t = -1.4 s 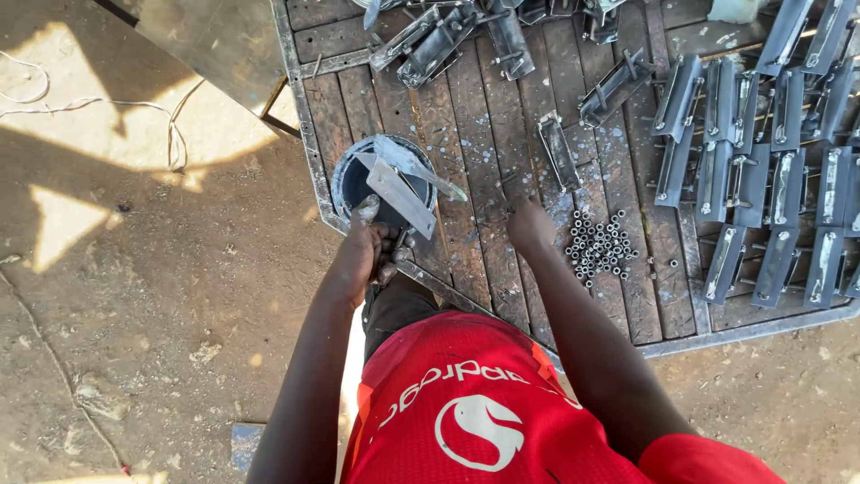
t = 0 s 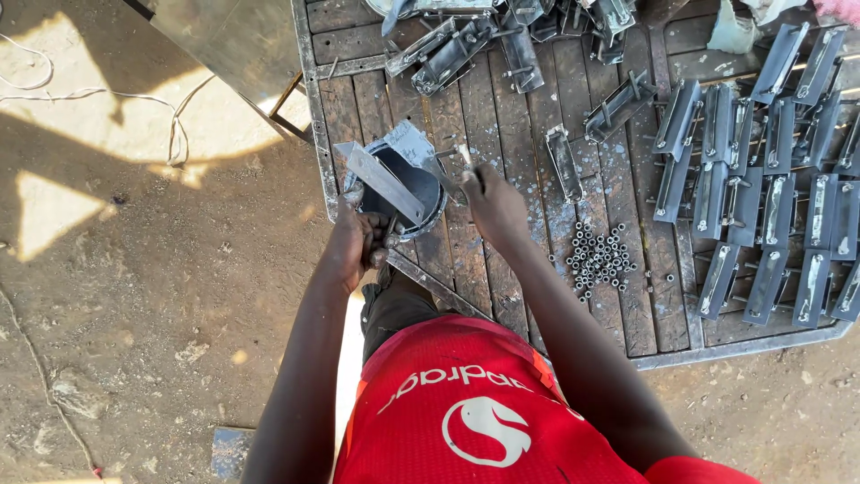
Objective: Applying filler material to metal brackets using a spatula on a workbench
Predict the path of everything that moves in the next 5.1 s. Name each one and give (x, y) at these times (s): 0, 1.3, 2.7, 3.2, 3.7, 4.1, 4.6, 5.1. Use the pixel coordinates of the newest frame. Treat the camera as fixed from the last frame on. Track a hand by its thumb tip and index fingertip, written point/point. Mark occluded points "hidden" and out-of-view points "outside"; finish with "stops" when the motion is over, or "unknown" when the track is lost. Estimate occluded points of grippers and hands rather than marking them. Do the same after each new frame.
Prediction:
grey angled metal bracket: (383, 184) (433, 141) (399, 168) (410, 185) (421, 189) (426, 190) (423, 179) (415, 151)
paintbrush coated in grey paint: (423, 156) (423, 156) (437, 149) (476, 93) (468, 85) (493, 68) (455, 113) (530, 104)
thin metal bar with two welded bolts: (466, 165) (461, 139) (406, 168) (415, 184) (425, 189) (430, 191) hidden hidden
left hand: (351, 189)/(393, 224) (384, 148)/(426, 190) (359, 175)/(390, 208) (365, 183)/(400, 224) (373, 178)/(421, 236) (361, 186)/(422, 234) (385, 161)/(403, 204) (407, 167)/(393, 210)
right hand: (462, 180)/(467, 182) (475, 142)/(469, 131) (455, 174)/(466, 157) (508, 87)/(512, 81) (499, 81)/(483, 69) (530, 71)/(521, 52) (475, 112)/(464, 119) (555, 89)/(538, 85)

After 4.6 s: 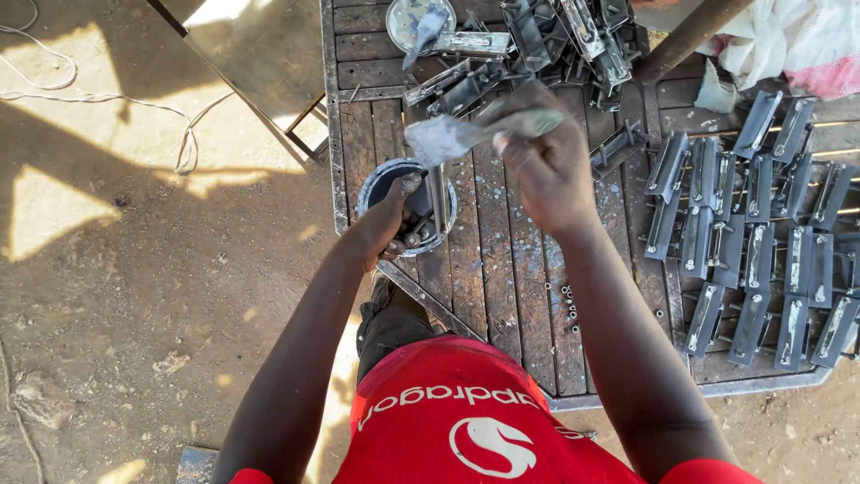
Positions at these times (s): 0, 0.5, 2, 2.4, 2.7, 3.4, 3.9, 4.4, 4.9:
grey angled metal bracket: (437, 195) (433, 168) (448, 204) (457, 208) (452, 200) (460, 183) (445, 165) (449, 158) (444, 133)
paintbrush coated in grey paint: (477, 133) (544, 130) (555, 130) (529, 123) (539, 112) (557, 119) (577, 166) (577, 182) (582, 180)
thin metal bar with two welded bolts: hidden hidden (452, 207) (460, 211) (455, 203) (463, 187) (448, 170) (452, 163) (447, 138)
left hand: (404, 175)/(415, 217) (425, 180)/(406, 222) (421, 186)/(426, 236) (421, 187)/(441, 246) (408, 177)/(443, 244) (419, 167)/(448, 226) (400, 156)/(437, 213) (406, 149)/(447, 207) (398, 137)/(437, 184)
right hand: (498, 131)/(489, 136) (570, 116)/(554, 113) (598, 129)/(595, 121) (568, 121)/(562, 111) (577, 110)/(574, 100) (596, 119)/(594, 113) (608, 155)/(603, 152) (613, 177)/(605, 171) (619, 187)/(615, 189)

